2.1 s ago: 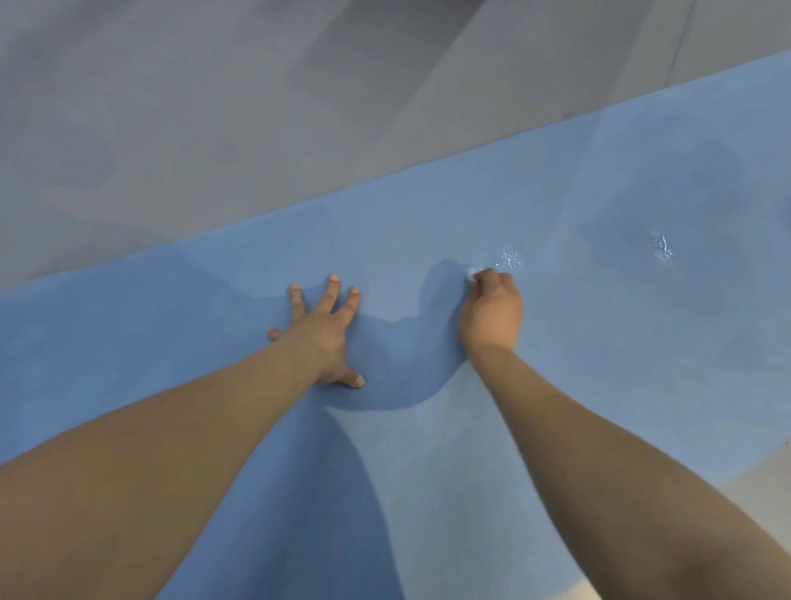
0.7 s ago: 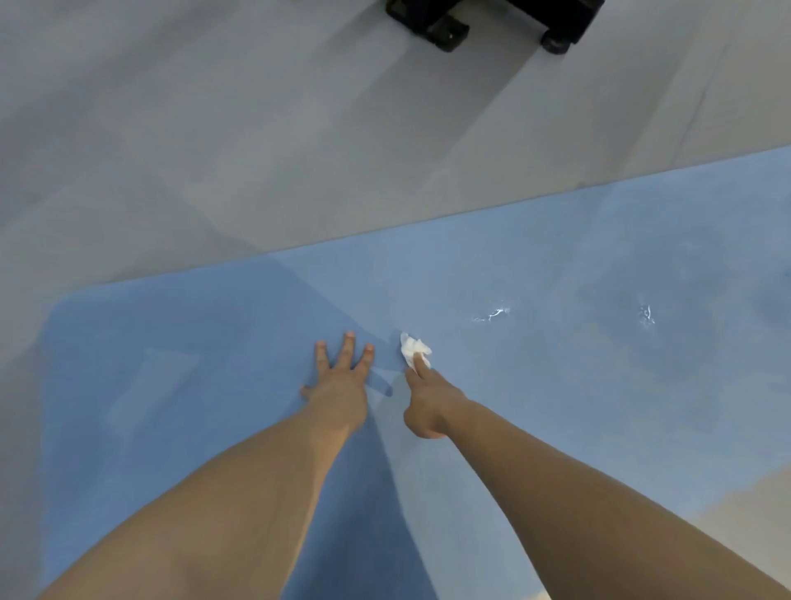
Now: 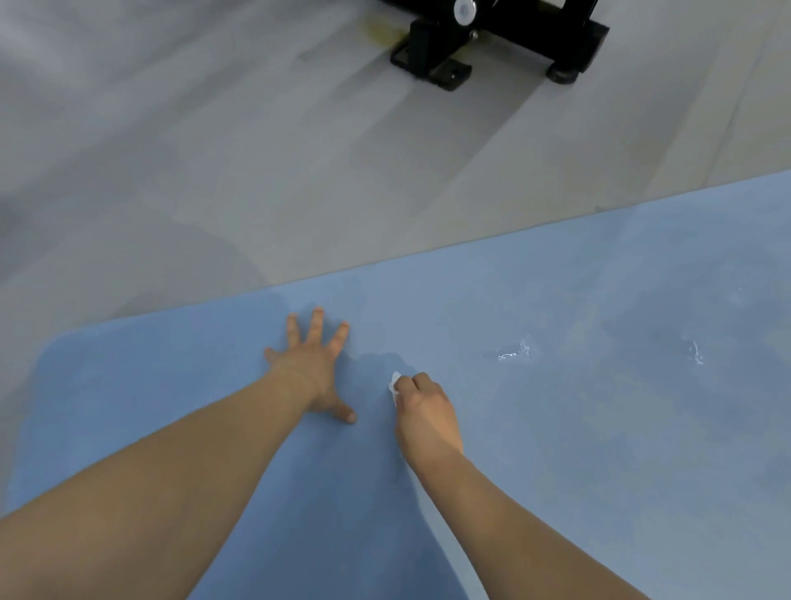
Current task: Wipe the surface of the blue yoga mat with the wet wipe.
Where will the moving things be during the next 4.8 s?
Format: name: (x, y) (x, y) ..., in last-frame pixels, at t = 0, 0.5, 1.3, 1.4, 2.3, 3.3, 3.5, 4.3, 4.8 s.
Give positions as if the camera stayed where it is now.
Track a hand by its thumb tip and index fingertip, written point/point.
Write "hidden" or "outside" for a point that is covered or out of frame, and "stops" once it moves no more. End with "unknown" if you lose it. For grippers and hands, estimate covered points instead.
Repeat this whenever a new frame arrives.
white wet wipe: (395, 385) (480, 348) (465, 346) (527, 345) (548, 322) (335, 319) (394, 296) (429, 258) (327, 282)
left hand: (356, 422)/(344, 321) (336, 422)/(343, 326) (343, 406)/(347, 324) (345, 401)/(347, 322) (342, 389)/(318, 297) (335, 387)/(320, 295) stops
right hand: (404, 406)/(398, 386) (501, 368)/(495, 358) (481, 366)/(470, 353) (546, 368)/(539, 357) (558, 339)/(554, 330) (349, 341)/(340, 325) (410, 301)/(407, 300) (441, 268)/(439, 265) (346, 292)/(340, 286)

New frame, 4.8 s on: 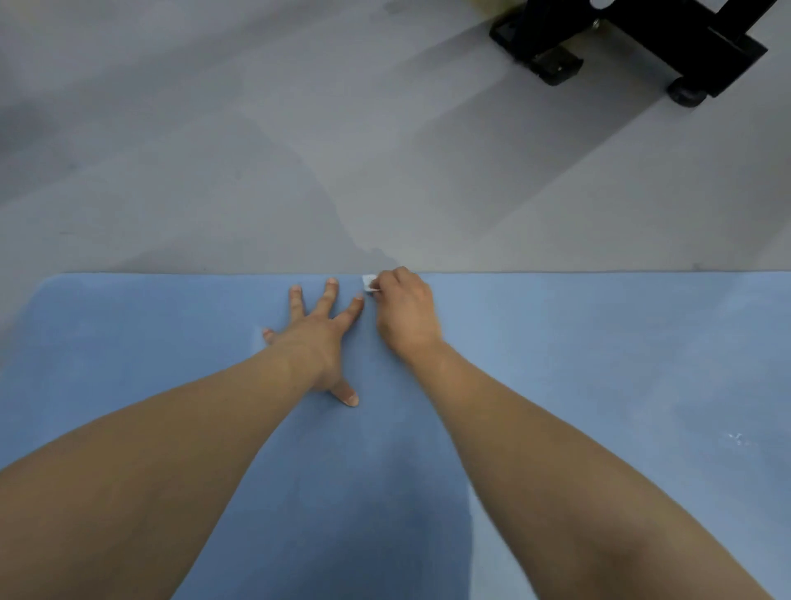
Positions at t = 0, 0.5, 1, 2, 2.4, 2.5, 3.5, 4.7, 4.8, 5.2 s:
white wet wipe: (371, 283) (496, 284) (626, 316) (506, 374) (610, 410) (645, 422) (478, 526) outside outside outside
left hand: (357, 410)/(361, 297) (358, 409)/(362, 297) (359, 409)/(361, 295) (360, 406)/(409, 358) (447, 523)/(450, 407) (448, 525)/(458, 411) (443, 581)/(470, 458) outside outside outside
right hand: (389, 300)/(383, 291) (503, 303)/(496, 295) (641, 328)/(636, 326) (513, 395)/(505, 386) (625, 435)/(619, 425) (663, 443)/(655, 429) (486, 543)/(476, 539) outside outside outside

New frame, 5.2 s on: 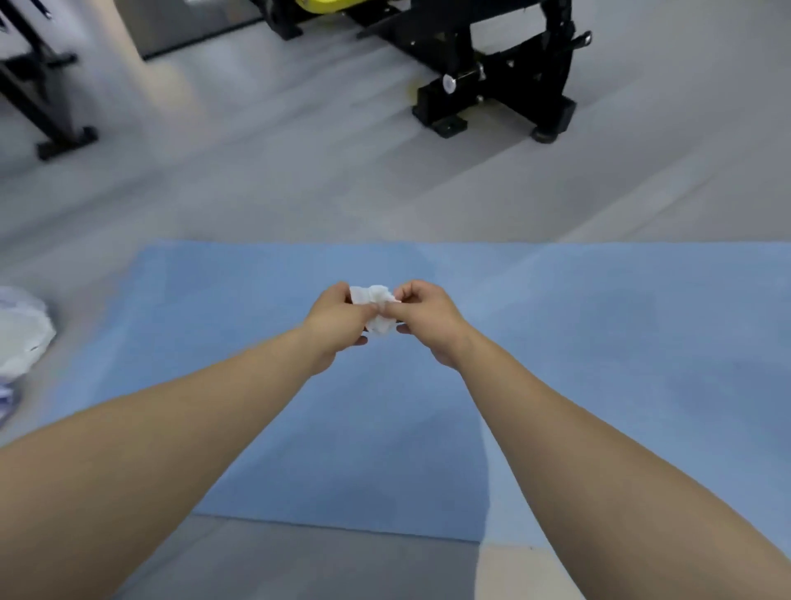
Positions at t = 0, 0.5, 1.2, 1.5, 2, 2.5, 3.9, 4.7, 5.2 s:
white wet wipe: (377, 307) (409, 315) (388, 323) (381, 331) (390, 357) (381, 391) (423, 482) (393, 453) (440, 421)
left hand: (376, 304)/(368, 302) (408, 316)/(402, 310) (380, 324)/(388, 321) (364, 330)/(375, 323) (386, 355)/(392, 347) (378, 385)/(376, 385) (407, 496)/(417, 476) (384, 454)/(379, 452) (428, 426)/(429, 419)
right hand: (380, 308)/(394, 305) (415, 307)/(412, 304) (390, 323)/(378, 326) (384, 328)/(377, 330) (393, 352)/(386, 351) (460, 395)/(462, 374) (480, 410)/(468, 383) (481, 408)/(470, 380) (528, 419)/(522, 387)

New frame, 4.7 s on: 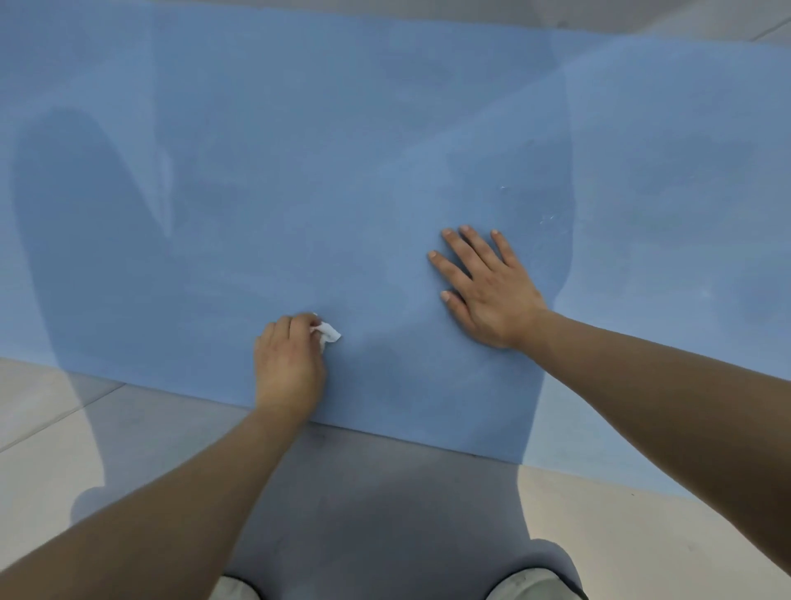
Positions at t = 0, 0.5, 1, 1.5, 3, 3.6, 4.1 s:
white wet wipe: (325, 333) (391, 300) (519, 301) (444, 233) (577, 230) (597, 216) (588, 177)
left hand: (309, 334)/(308, 329) (373, 305)/(377, 296) (502, 305)/(509, 306) (430, 238)/(435, 237) (563, 232)/(568, 232) (582, 215)/(584, 220) (571, 176)/(567, 185)
right hand: (447, 290)/(441, 251) (508, 311)/(512, 267) (546, 299)/(583, 244) (556, 294)/(584, 247) stops

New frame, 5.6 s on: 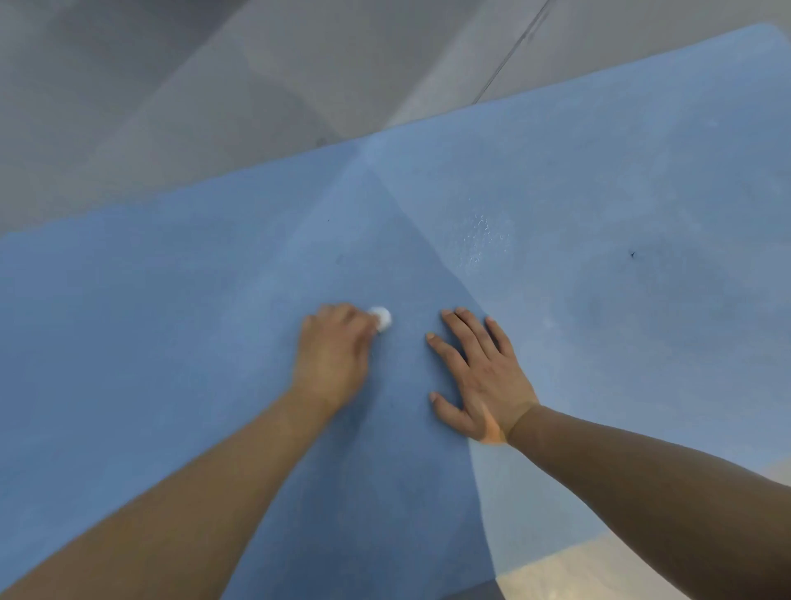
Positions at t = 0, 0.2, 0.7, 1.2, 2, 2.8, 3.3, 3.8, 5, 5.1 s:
white wet wipe: (379, 318) (371, 331) (370, 413) (229, 434) (281, 478) (283, 537) (228, 590) outside (249, 562) (177, 532)
left hand: (361, 331)/(362, 335) (348, 345)/(353, 343) (349, 428)/(355, 423) (218, 462)/(226, 445) (271, 501)/(278, 487) (278, 571)/(274, 568) outside outside (229, 594)/(228, 588) (162, 561)/(160, 564)
right hand: (435, 393)/(436, 334) (434, 392)/(435, 335) (432, 388)/(429, 338) (361, 450)/(348, 405) (338, 455)/(322, 409) (316, 475)/(301, 432) (279, 539)/(251, 507) (277, 541)/(247, 506) (332, 492)/(300, 462) (338, 489)/(308, 457)

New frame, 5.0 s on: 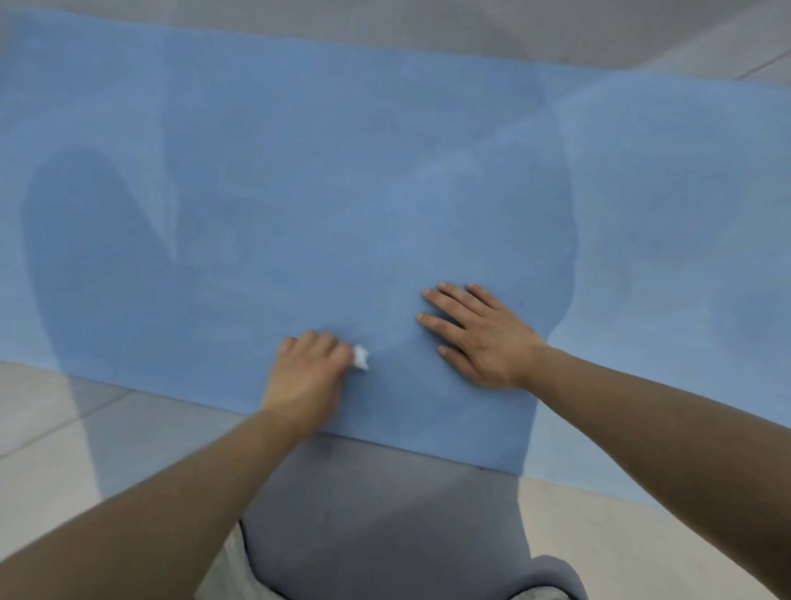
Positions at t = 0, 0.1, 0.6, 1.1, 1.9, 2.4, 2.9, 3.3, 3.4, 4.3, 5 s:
white wet wipe: (360, 358) (318, 310) (416, 243) (462, 221) (457, 207) (446, 204) (525, 175) (460, 152) (488, 161) (443, 158) (437, 141)
left hand: (338, 369)/(339, 365) (302, 322)/(299, 323) (408, 248)/(399, 247) (450, 219)/(439, 212) (386, 216)/(410, 127) (383, 212)/(416, 112) (388, 200)/(422, 114) (385, 198)/(417, 125) (385, 197)/(419, 121) (385, 199)/(421, 119) (391, 194)/(429, 94)
right hand: (442, 344)/(425, 311) (449, 344)/(432, 311) (417, 247)/(418, 232) (462, 223)/(464, 222) (465, 223)/(465, 207) (454, 237)/(445, 211) (537, 210)/(534, 186) (467, 166)/(463, 164) (504, 183)/(494, 168) (459, 179)/(452, 170) (454, 153)/(451, 148)

